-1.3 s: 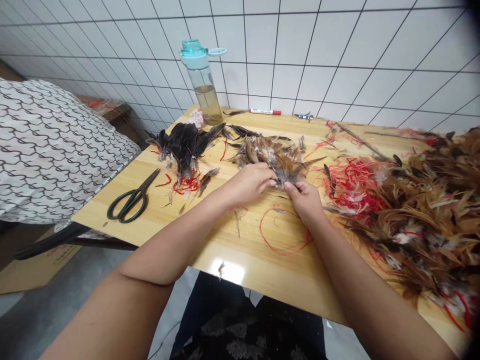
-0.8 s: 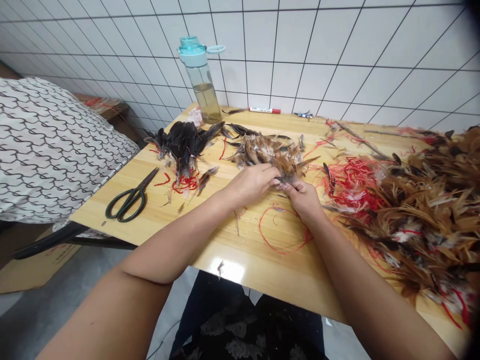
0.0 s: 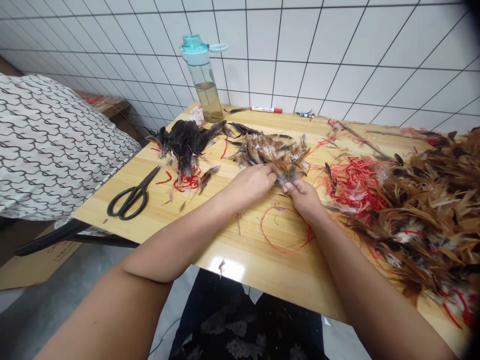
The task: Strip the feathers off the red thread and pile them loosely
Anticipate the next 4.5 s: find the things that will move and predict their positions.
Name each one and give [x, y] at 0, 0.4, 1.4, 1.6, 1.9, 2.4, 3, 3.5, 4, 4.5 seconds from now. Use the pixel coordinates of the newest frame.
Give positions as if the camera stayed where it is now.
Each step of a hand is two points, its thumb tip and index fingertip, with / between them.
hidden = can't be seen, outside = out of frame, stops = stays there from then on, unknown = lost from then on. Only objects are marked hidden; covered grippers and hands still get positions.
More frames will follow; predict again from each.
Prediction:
left hand: [269, 182]/[269, 181] [274, 184]/[273, 184] [274, 184]/[271, 183] [276, 184]/[273, 184] [266, 168]/[266, 171] [276, 178]/[284, 182] [274, 178]/[280, 184] [278, 181]/[283, 184] [282, 177]/[281, 182] [279, 180]/[282, 186]

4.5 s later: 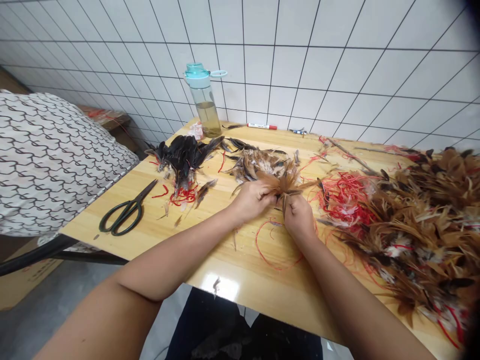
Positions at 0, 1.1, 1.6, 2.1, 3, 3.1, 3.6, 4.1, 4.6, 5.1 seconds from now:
small bunch of brown feathers: [287, 185] [288, 183] [289, 182] [287, 178] [285, 180] [285, 180] [288, 179] [276, 183] [281, 189] [275, 183]
short piece of red thread: [163, 193] [163, 193] [163, 193] [163, 189] [214, 184] [231, 185] [275, 193] hidden hidden hidden
left hand: [274, 194]/[277, 200] [281, 196]/[278, 202] [249, 164]/[254, 163] [160, 191]/[161, 191] [214, 185]/[212, 182] [232, 186]/[230, 182] [274, 192]/[272, 190] [270, 203]/[269, 205] [275, 203]/[270, 207] [268, 200]/[267, 205]
right hand: [286, 203]/[278, 208] [287, 201]/[289, 211] [286, 199]/[286, 205] [283, 199]/[287, 205] unknown

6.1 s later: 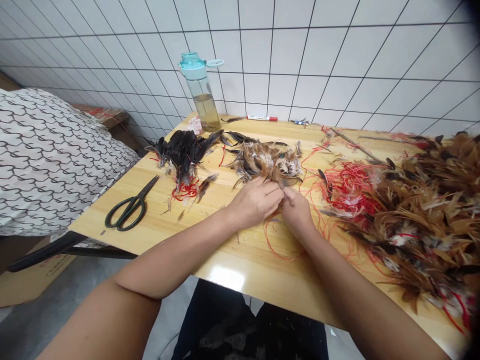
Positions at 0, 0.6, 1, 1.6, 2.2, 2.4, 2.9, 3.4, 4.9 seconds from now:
small bunch of brown feathers: [281, 180] [261, 188] [279, 174] [275, 176] [276, 180] [276, 178] [280, 172] [279, 172] [275, 179]
short piece of red thread: hidden hidden hidden hidden hidden [271, 202] [277, 193] [278, 192] [271, 198]
left hand: [281, 199]/[277, 203] [265, 198]/[266, 201] [274, 191]/[272, 196] [272, 194]/[268, 198] [270, 199]/[266, 203] [270, 196]/[270, 203] [272, 194]/[272, 193] [272, 191]/[277, 189] [268, 193]/[266, 200]
right hand: [281, 195]/[279, 202] [269, 203]/[273, 216] [274, 197]/[282, 204] [268, 197]/[273, 204] [263, 197]/[267, 205] [266, 198]/[271, 202] [272, 196]/[277, 197] [271, 196]/[278, 197] [263, 201]/[265, 201]

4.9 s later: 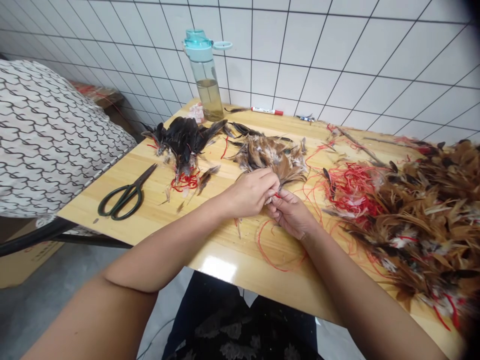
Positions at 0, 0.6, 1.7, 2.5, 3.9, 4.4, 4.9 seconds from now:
left hand: [274, 190]/[272, 196] [281, 186]/[280, 191] [275, 187]/[277, 191] [275, 184]/[272, 186] [274, 204]/[275, 200] [274, 196]/[274, 195] [276, 193]/[274, 186]
right hand: [269, 197]/[270, 197] [280, 194]/[281, 196] [280, 190]/[278, 193] [278, 191]/[273, 196] [281, 196]/[276, 197] [281, 193]/[280, 195] [282, 194]/[276, 193]

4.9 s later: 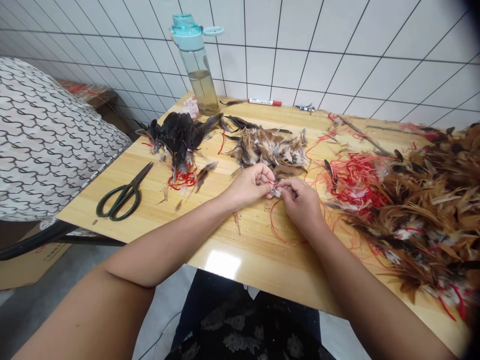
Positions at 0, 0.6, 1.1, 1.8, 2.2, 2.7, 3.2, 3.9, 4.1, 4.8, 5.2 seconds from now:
right hand: [282, 189]/[275, 188] [283, 188]/[277, 191] [282, 190]/[277, 190] [272, 189]/[277, 192] [277, 188]/[278, 197] [278, 188]/[278, 195] [277, 190]/[277, 196] [276, 190]/[275, 198] [273, 189]/[275, 193] stops

